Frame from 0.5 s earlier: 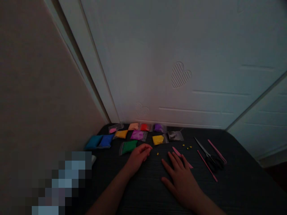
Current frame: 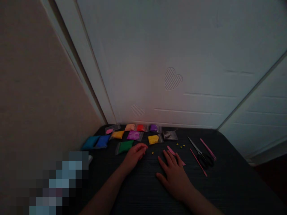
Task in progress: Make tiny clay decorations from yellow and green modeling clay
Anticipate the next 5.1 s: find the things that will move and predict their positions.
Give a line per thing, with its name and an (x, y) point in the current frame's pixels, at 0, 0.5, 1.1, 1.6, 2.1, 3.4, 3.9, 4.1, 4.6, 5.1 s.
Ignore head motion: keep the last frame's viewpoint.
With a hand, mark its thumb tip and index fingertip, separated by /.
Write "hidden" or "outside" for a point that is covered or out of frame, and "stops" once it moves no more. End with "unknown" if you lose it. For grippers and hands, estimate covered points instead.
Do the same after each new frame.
pink plastic clay knife: (176, 155) (176, 155) (176, 155) (175, 156) (174, 156) (169, 161) stops
left hand: (146, 148)/(148, 148) (145, 148)/(147, 148) (147, 151)/(148, 150) (156, 168)/(158, 165) (161, 161)/(162, 163) (161, 159)/(161, 160) (161, 158)/(161, 160) (161, 159)/(161, 160) (155, 155)/(156, 155) (153, 153)/(154, 153)
right hand: (159, 175)/(158, 159) (159, 164)/(157, 162) (163, 164)/(159, 161) (176, 155)/(176, 157) (175, 157)/(175, 158) (169, 162)/(171, 164) (169, 162)/(171, 163) (169, 163)/(170, 164) stops

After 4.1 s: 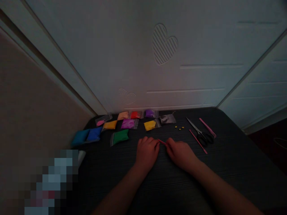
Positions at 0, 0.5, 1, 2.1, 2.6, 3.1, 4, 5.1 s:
pink plastic clay knife: (167, 145) (166, 144) (166, 145) (171, 139) (172, 138) (172, 139) stops
left hand: (159, 144)/(159, 145) (152, 141)/(153, 140) (150, 139)/(150, 139) (153, 143)/(154, 142) (158, 145)/(160, 144) (160, 146)/(162, 145) (157, 144)/(158, 142) (153, 111)/(153, 95)
right hand: (168, 146)/(169, 147) (166, 147)/(168, 148) (167, 148)/(168, 148) (171, 142)/(171, 142) (173, 139)/(173, 139) (172, 140)/(171, 137) (167, 149)/(162, 145) (185, 112)/(182, 101)

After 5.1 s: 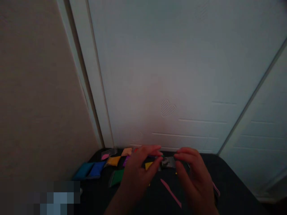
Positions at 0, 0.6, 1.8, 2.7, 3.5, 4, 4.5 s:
left hand: (159, 160)/(160, 148) (160, 175)/(167, 165) (158, 180)/(165, 170) unknown
right hand: (179, 165)/(176, 157) (172, 176)/(168, 168) (171, 181)/(169, 173) (171, 177)/(169, 171) (171, 177)/(169, 171) (174, 176)/(173, 171) (171, 177)/(169, 173)

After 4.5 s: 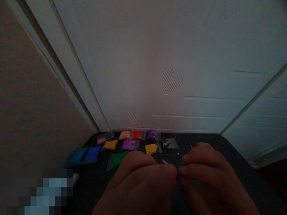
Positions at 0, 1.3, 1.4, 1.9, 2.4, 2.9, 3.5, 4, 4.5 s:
tiny green clay piece: (178, 171) (171, 171) (171, 172) (178, 176) (175, 187) (176, 188) (178, 196) (179, 198) (176, 189)
left hand: (159, 179)/(176, 175) (163, 171)/(162, 140) (164, 169)/(163, 140) (166, 182)/(163, 147) (164, 182)/(164, 149) (167, 187)/(167, 155) (172, 197)/(170, 158) (173, 200)/(175, 165) (151, 169)/(147, 142)
right hand: (182, 175)/(181, 173) (178, 177)/(175, 173) (178, 177)/(175, 173) (181, 184)/(183, 179) (178, 192)/(179, 188) (180, 189)/(179, 192) (185, 199)/(182, 200) (183, 202)/(181, 196) (181, 194)/(176, 188)

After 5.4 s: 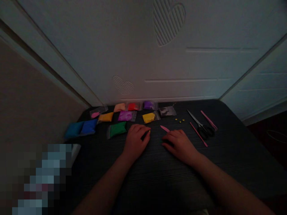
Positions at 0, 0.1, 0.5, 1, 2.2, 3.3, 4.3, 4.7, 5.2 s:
left hand: (150, 133)/(151, 130) (151, 133)/(153, 130) (159, 136)/(160, 134) (154, 133)/(155, 132) (147, 129)/(147, 127) (146, 129)/(146, 129) (144, 128)/(143, 123) (145, 128)/(143, 123) (146, 129)/(144, 123)
right hand: (165, 144)/(163, 140) (166, 144)/(163, 139) (167, 142)/(164, 140) (163, 146)/(159, 142) (167, 142)/(166, 141) (168, 140)/(168, 141) (165, 135)/(162, 128) (166, 138)/(164, 132) (164, 140)/(162, 132)

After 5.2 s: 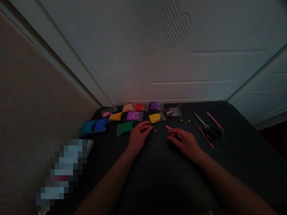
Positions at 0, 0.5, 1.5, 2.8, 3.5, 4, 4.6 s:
left hand: (152, 128)/(150, 122) (149, 126)/(149, 122) (151, 127)/(151, 128) (152, 131)/(153, 130) (148, 131)/(151, 128) stops
right hand: (170, 138)/(168, 132) (168, 142)/(169, 141) (168, 140)/(168, 140) (169, 138)/(166, 136) (170, 137)/(165, 132) (167, 139)/(165, 137) (168, 138)/(167, 137)

